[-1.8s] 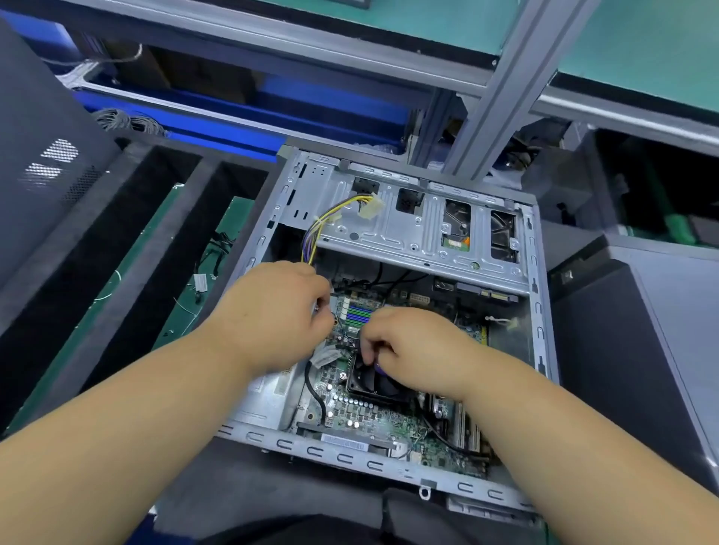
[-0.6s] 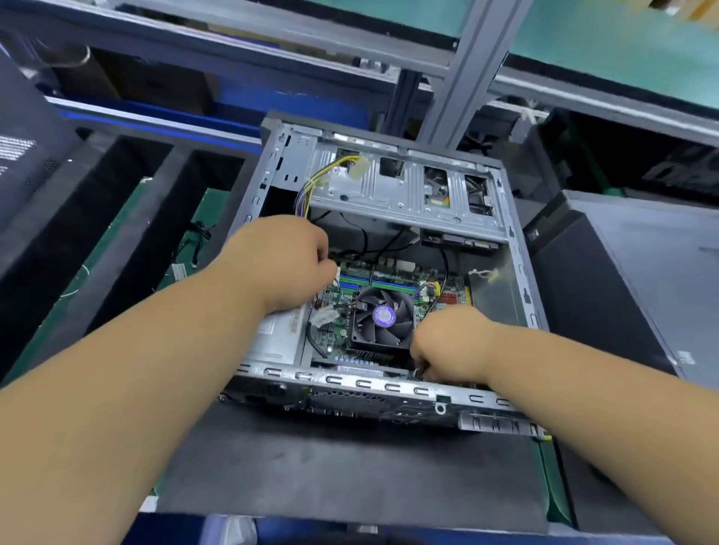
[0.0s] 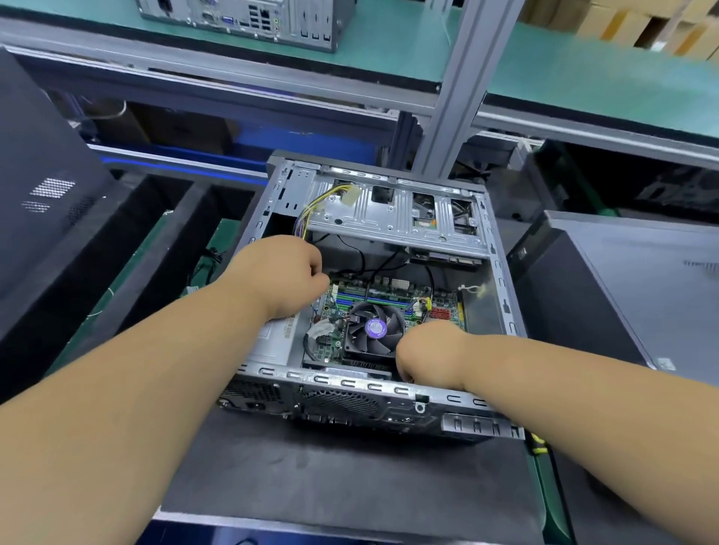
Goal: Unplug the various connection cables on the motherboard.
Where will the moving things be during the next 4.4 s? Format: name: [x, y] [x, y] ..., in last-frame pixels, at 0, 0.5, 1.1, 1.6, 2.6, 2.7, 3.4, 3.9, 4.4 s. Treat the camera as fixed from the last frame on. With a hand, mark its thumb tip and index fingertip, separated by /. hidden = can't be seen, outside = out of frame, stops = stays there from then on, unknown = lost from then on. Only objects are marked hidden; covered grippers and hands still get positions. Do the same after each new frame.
black cable with orange connector: [415, 317] [415, 317] [415, 317] [415, 317] [415, 317] [415, 317] [437, 347] [445, 351] [473, 386]
left hand: [321, 270]/[309, 281] [319, 272]/[311, 281] [319, 271]/[313, 281] [319, 273]/[315, 282] [402, 326]/[426, 302] [410, 331]/[428, 317] [441, 345]/[435, 312] [419, 306]/[425, 313] [471, 389]/[479, 357]
right hand: [427, 362]/[429, 374] [426, 362]/[430, 371] [388, 319]/[390, 319] [410, 315]/[409, 318] [445, 331]/[448, 340] [444, 333]/[445, 339] [492, 268]/[472, 251] [504, 268]/[486, 251] [519, 264]/[496, 254]

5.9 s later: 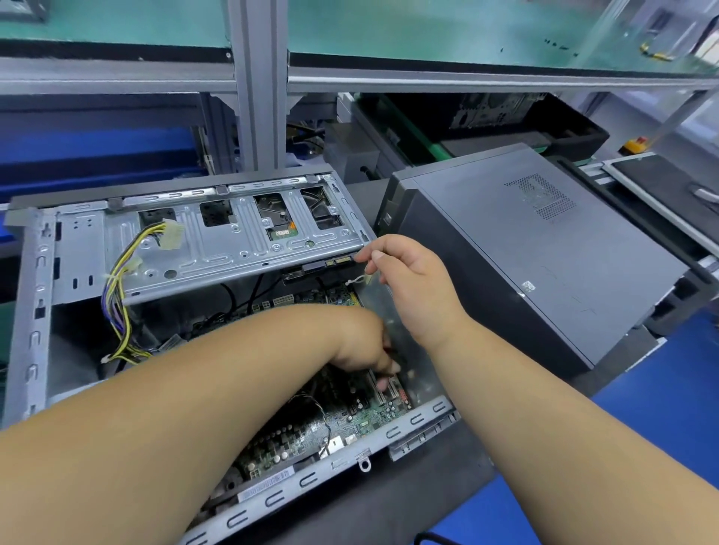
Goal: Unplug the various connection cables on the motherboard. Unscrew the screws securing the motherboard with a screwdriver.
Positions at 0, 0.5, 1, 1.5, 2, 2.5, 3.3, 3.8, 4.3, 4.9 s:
yellow and black screwdriver: hidden hidden hidden hidden hidden hidden [449, 374] [449, 374] [443, 340] [429, 269]
black cable with orange connector: [389, 376] [294, 340] [258, 349] [238, 370] [281, 311] [293, 302] hidden hidden hidden hidden
cable with yellow connector: hidden [290, 304] [279, 299] [299, 309] [314, 307] [320, 299] [319, 293] stops
left hand: [399, 366]/[385, 377] [267, 336]/[247, 336] [223, 345]/[224, 348] [199, 359]/[241, 344] [239, 323]/[253, 308] [266, 338]/[283, 306] [268, 335]/[296, 324] [331, 336]/[352, 325] [412, 373]/[388, 360] [354, 369]/[332, 331]
right hand: [379, 257]/[356, 259] [370, 263]/[351, 269] [313, 315]/[295, 307] [316, 313]/[308, 305] [329, 312]/[319, 300] [329, 305]/[320, 283] [409, 265]/[393, 253] [435, 333]/[428, 333] [433, 348]/[425, 336] [422, 273]/[432, 255]

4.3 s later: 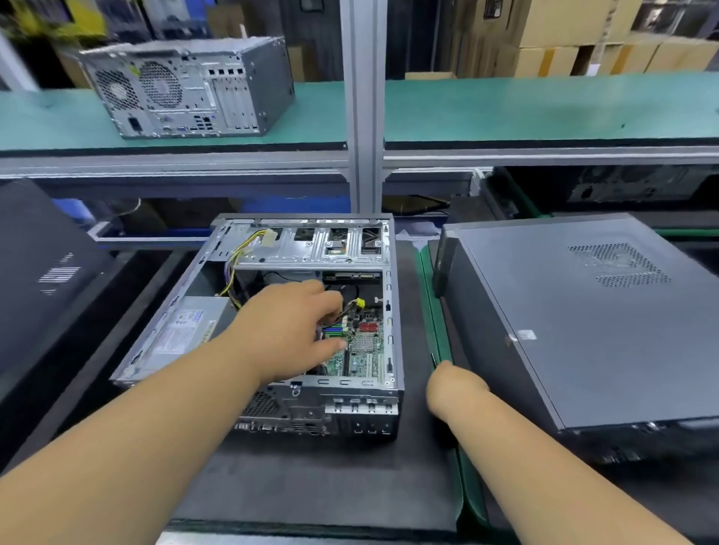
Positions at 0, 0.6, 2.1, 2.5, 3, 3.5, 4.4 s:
yellow and black screwdriver: [431, 364] [393, 279] [341, 296] [342, 301] [337, 304] [340, 304] [341, 298]
left hand: [346, 342]/[329, 324] [304, 319]/[301, 293] [326, 319]/[330, 309] [324, 320]/[344, 317] [324, 323]/[329, 320] [323, 324]/[330, 323] [325, 310]/[318, 307]
right hand: [440, 383]/[443, 374] [395, 285]/[402, 271] [342, 293]/[345, 289] [347, 296]/[345, 287] [334, 295]/[345, 290] [338, 293]/[349, 290] [342, 283]/[350, 279]

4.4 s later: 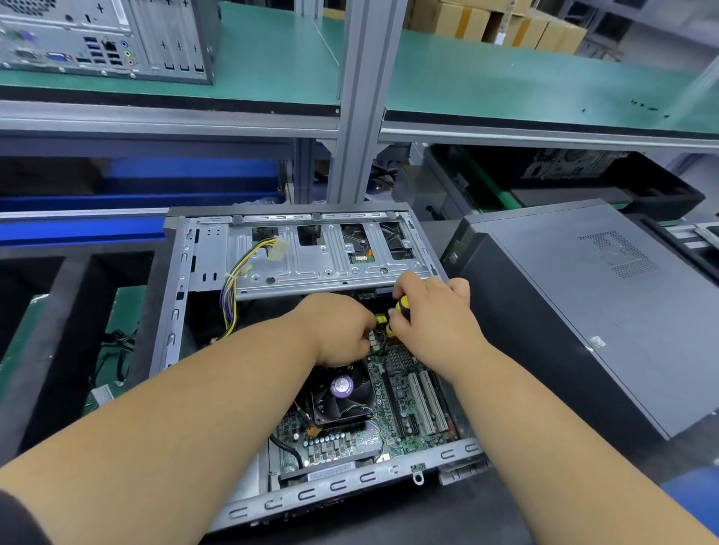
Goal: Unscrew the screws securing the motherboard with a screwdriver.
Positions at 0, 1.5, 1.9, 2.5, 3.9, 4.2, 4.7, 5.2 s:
left hand: [368, 336]/[359, 333] [383, 369]/[381, 336] [386, 377]/[380, 334] [384, 367]/[376, 327] [375, 372]/[371, 327] stops

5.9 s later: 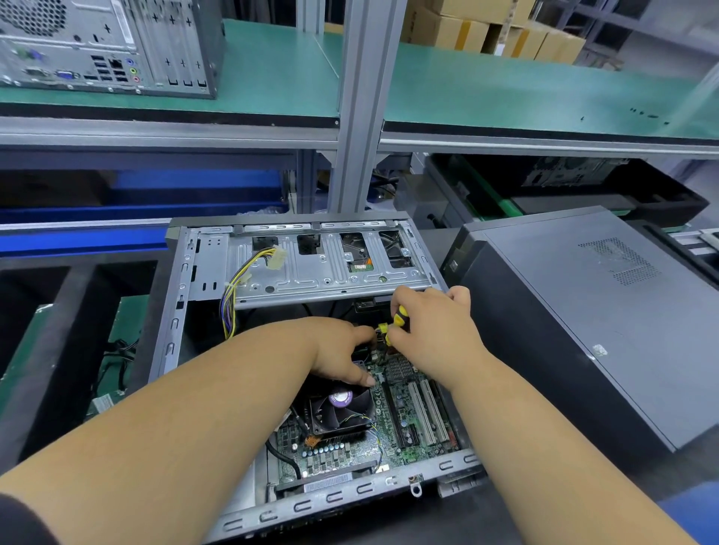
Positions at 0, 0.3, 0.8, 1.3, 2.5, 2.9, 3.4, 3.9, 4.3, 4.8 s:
yellow and black screwdriver: [394, 326] [399, 320] [422, 315] [431, 307] [231, 306] [369, 319] [424, 335] stops
left hand: [373, 381]/[370, 338] [374, 380]/[371, 337] [377, 367]/[371, 348] [326, 335]/[328, 344] [70, 411]/[88, 400] [198, 368]/[218, 360] [344, 358]/[353, 348] [381, 359]/[382, 340] [376, 368]/[379, 343] [379, 366]/[381, 341]
right hand: [393, 320]/[397, 313] [397, 316]/[402, 311] [428, 298]/[428, 300] [447, 293]/[450, 291] [251, 291]/[258, 289] [361, 313]/[369, 310] [427, 322]/[416, 318] [430, 320]/[421, 318] [425, 317]/[420, 315] [432, 320]/[420, 316]

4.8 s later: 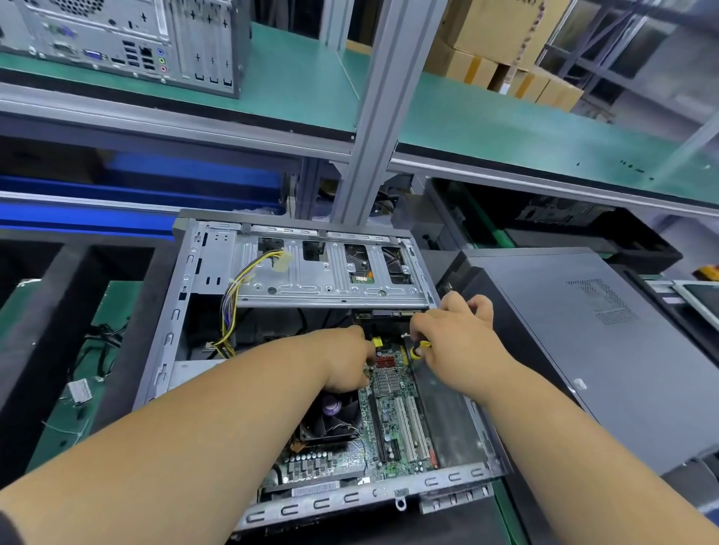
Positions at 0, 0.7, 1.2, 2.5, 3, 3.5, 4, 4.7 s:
yellow and black screwdriver: [419, 351] [409, 349] [406, 337] [412, 339] [411, 341] [404, 347] [410, 338] [408, 345]
right hand: [426, 338]/[415, 333] [398, 327]/[408, 330] [397, 330]/[412, 331] [409, 328]/[414, 322] [400, 328]/[413, 331] [398, 328]/[405, 330] [407, 329]/[408, 318] [398, 327]/[412, 325]

